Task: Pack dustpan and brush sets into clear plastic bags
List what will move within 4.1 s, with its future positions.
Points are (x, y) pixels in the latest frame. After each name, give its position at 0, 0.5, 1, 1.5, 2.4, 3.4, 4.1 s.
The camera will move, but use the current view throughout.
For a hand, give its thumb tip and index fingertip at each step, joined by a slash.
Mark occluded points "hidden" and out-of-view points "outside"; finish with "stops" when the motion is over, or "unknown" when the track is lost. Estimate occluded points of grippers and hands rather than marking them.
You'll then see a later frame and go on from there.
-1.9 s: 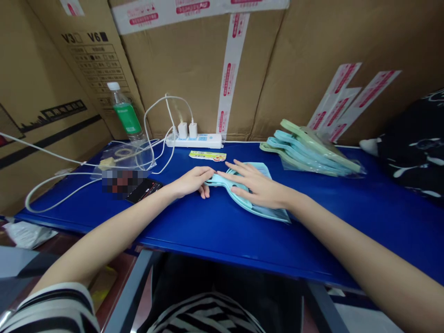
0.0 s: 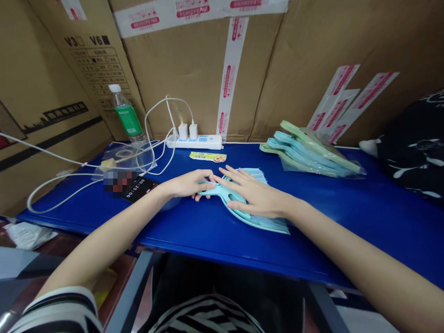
light blue dustpan and brush set: (247, 200) (241, 199) (240, 199) (241, 198) (240, 198) (240, 198) (240, 211)
yellow-green label card: (208, 156) (208, 156) (208, 155) (258, 172) (252, 191) (258, 198) (259, 217)
left hand: (216, 186)/(213, 187) (209, 189)/(206, 191) (211, 190)/(203, 195) (212, 190)/(205, 197) (213, 191)/(204, 196) (213, 190)/(205, 196) (193, 168)/(187, 174)
right hand: (223, 207)/(209, 178) (233, 162)/(224, 159) (223, 158)/(222, 163) (259, 174)/(269, 184) (255, 213)/(262, 216) (250, 194)/(242, 171) (248, 177)/(247, 186)

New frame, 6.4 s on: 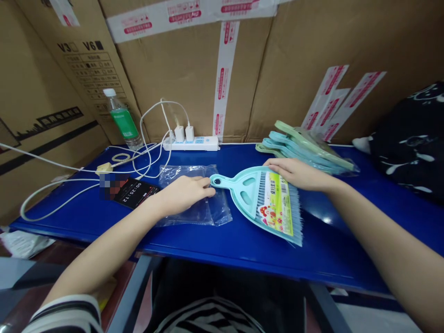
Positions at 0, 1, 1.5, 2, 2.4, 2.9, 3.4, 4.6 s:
light blue dustpan and brush set: (259, 199) (261, 202) (268, 201) (253, 212) (249, 201) (250, 198) (256, 192) (243, 202)
yellow-green label card: (276, 203) (278, 206) (284, 206) (264, 216) (259, 206) (260, 204) (267, 197) (254, 206)
clear plastic bag: (193, 195) (191, 195) (209, 188) (211, 188) (223, 187) (219, 188) (221, 188) (221, 202)
left hand: (197, 190)/(207, 196) (196, 206)/(199, 210) (207, 197)/(204, 206) (213, 200)/(217, 206) (197, 176)/(207, 173) (183, 177)/(187, 181) (191, 179)/(190, 182) (193, 179)/(193, 185)
right hand: (261, 168)/(263, 177) (260, 171)/(263, 180) (265, 167)/(267, 177) (256, 176)/(257, 186) (255, 172)/(256, 180) (256, 169)/(257, 179) (267, 162)/(272, 167) (250, 169)/(251, 171)

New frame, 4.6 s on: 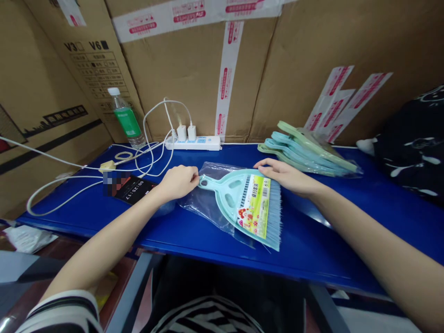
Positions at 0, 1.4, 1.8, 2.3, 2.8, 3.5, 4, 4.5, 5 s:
light blue dustpan and brush set: (244, 202) (239, 187) (238, 187) (238, 187) (238, 187) (235, 189) (234, 187) stops
yellow-green label card: (255, 205) (253, 188) (253, 188) (253, 188) (253, 188) (248, 189) (248, 187) stops
clear plastic bag: (222, 201) (226, 189) stops
left hand: (194, 178)/(194, 184) (190, 177)/(186, 184) (190, 177)/(186, 184) (189, 176)/(186, 184) (189, 177)/(186, 184) (187, 175)/(184, 182) (187, 174)/(183, 179) stops
right hand: (252, 169)/(252, 171) (256, 169)/(249, 154) (257, 169)/(249, 156) (251, 179)/(248, 171) (255, 172)/(247, 162) (252, 170)/(242, 170) (250, 177)/(244, 160) (253, 176)/(246, 155) (254, 178)/(246, 157)

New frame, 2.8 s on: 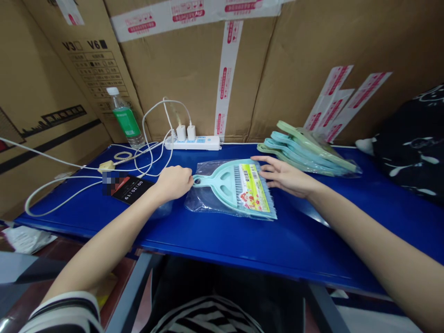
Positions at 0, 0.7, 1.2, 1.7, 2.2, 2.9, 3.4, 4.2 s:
light blue dustpan and brush set: (237, 187) (235, 189) (233, 187) (232, 186) (230, 187) (230, 187) (228, 187) (222, 186)
yellow-green label card: (253, 188) (248, 189) (247, 187) (245, 187) (244, 188) (243, 188) (241, 187) (236, 186)
left hand: (188, 177)/(185, 184) (187, 175)/(184, 182) (186, 174)/(183, 179) (185, 174)/(182, 178) (184, 173)/(182, 178) (185, 174)/(182, 178) (183, 173)/(180, 177) (178, 171)/(175, 174)
right hand: (255, 172)/(247, 162) (251, 170)/(242, 170) (250, 177)/(243, 160) (253, 176)/(246, 155) (253, 178)/(246, 157) (245, 179)/(235, 171) (250, 180)/(238, 171) (257, 179)/(242, 169)

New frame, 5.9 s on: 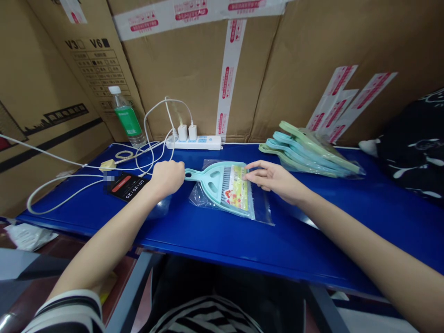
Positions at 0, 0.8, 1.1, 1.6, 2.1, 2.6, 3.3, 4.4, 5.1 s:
light blue dustpan and brush set: (223, 186) (223, 185) (223, 186) (223, 186) (222, 186) (220, 186) (221, 186) (227, 177) (231, 176)
yellow-green label card: (237, 187) (237, 186) (237, 186) (237, 187) (237, 187) (233, 187) (234, 188) (229, 184) (233, 184)
left hand: (179, 171)/(176, 173) (180, 170)/(176, 173) (179, 170)/(176, 173) (179, 170)/(176, 173) (178, 170)/(175, 173) (176, 170)/(174, 173) (218, 210)/(225, 210) (196, 176)/(198, 182) (214, 195)/(216, 192)
right hand: (242, 178)/(243, 172) (243, 181)/(242, 164) (243, 182)/(241, 166) (249, 183)/(240, 166) (255, 182)/(249, 171) (254, 183)/(251, 172) (261, 171)/(259, 176) (253, 189)/(260, 180) (249, 198)/(255, 199)

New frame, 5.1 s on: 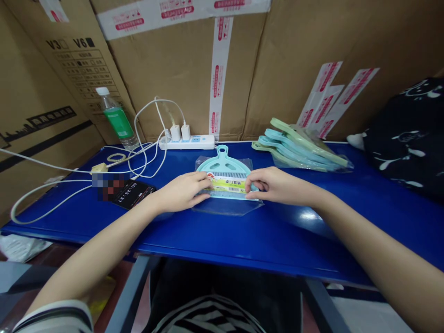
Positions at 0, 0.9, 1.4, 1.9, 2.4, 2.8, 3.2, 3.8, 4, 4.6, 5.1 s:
left hand: (208, 195)/(211, 192) (205, 195)/(213, 198) (201, 196)/(220, 200) (205, 201)/(219, 201) (202, 209)/(219, 198) (194, 206)/(221, 198) (200, 200)/(213, 199) (202, 195)/(210, 198) (205, 195)/(206, 199) (207, 193)/(208, 193) (209, 199)/(204, 205)
right hand: (243, 197)/(249, 197) (239, 196)/(231, 199) (237, 199)/(228, 203) (241, 198)/(231, 205) (245, 197)/(232, 204) (244, 201)/(235, 205) (239, 213)/(236, 204) (243, 216)/(241, 206) (240, 208)/(244, 207) (239, 194)/(247, 201) (241, 200)/(252, 206)

